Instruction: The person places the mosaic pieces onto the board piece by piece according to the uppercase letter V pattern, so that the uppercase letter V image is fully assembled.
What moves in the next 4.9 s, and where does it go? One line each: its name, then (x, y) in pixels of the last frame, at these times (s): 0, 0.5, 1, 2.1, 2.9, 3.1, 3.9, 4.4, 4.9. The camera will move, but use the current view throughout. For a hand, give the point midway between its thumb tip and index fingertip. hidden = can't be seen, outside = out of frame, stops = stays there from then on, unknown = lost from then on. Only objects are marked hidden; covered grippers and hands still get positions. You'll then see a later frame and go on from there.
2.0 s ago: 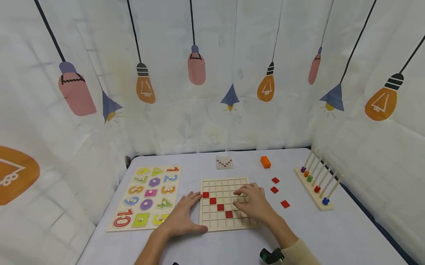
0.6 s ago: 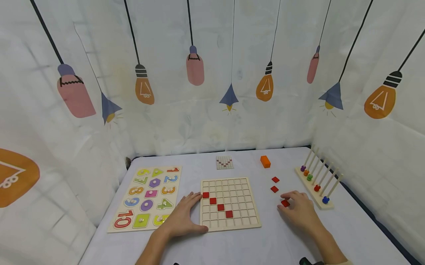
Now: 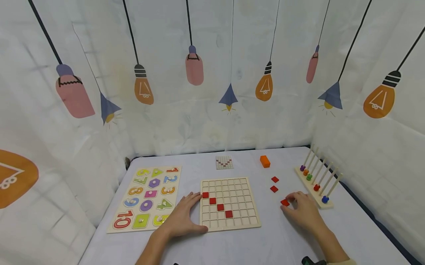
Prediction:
red square mosaic tile: (285, 202) (284, 202) (284, 201) (270, 198) (252, 198) (246, 200) (235, 204) stops
right hand: (279, 206) (279, 206) (279, 206) (265, 202) (245, 202) (239, 204) (229, 208) stops

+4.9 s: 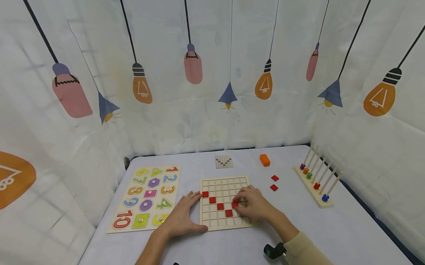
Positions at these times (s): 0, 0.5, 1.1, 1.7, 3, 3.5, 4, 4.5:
right hand: (228, 208) (231, 207) (250, 198) (262, 193) (268, 191) (268, 191) (266, 192) (262, 194)

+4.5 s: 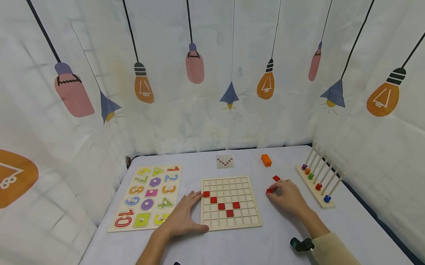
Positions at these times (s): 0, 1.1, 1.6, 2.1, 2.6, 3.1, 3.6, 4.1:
red square mosaic tile: (269, 191) (252, 194) (245, 195) (242, 196) stops
right hand: (263, 195) (245, 197) (238, 199) (235, 201) (235, 201) (235, 200) (245, 198) (258, 191)

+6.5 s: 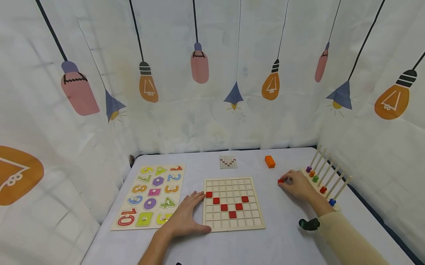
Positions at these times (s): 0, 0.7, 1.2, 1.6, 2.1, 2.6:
red square mosaic tile: (281, 181) (280, 182) (276, 183) (270, 184) (261, 186) (253, 189)
right hand: (274, 184) (274, 186) (270, 187) (264, 188) (254, 189) (247, 193)

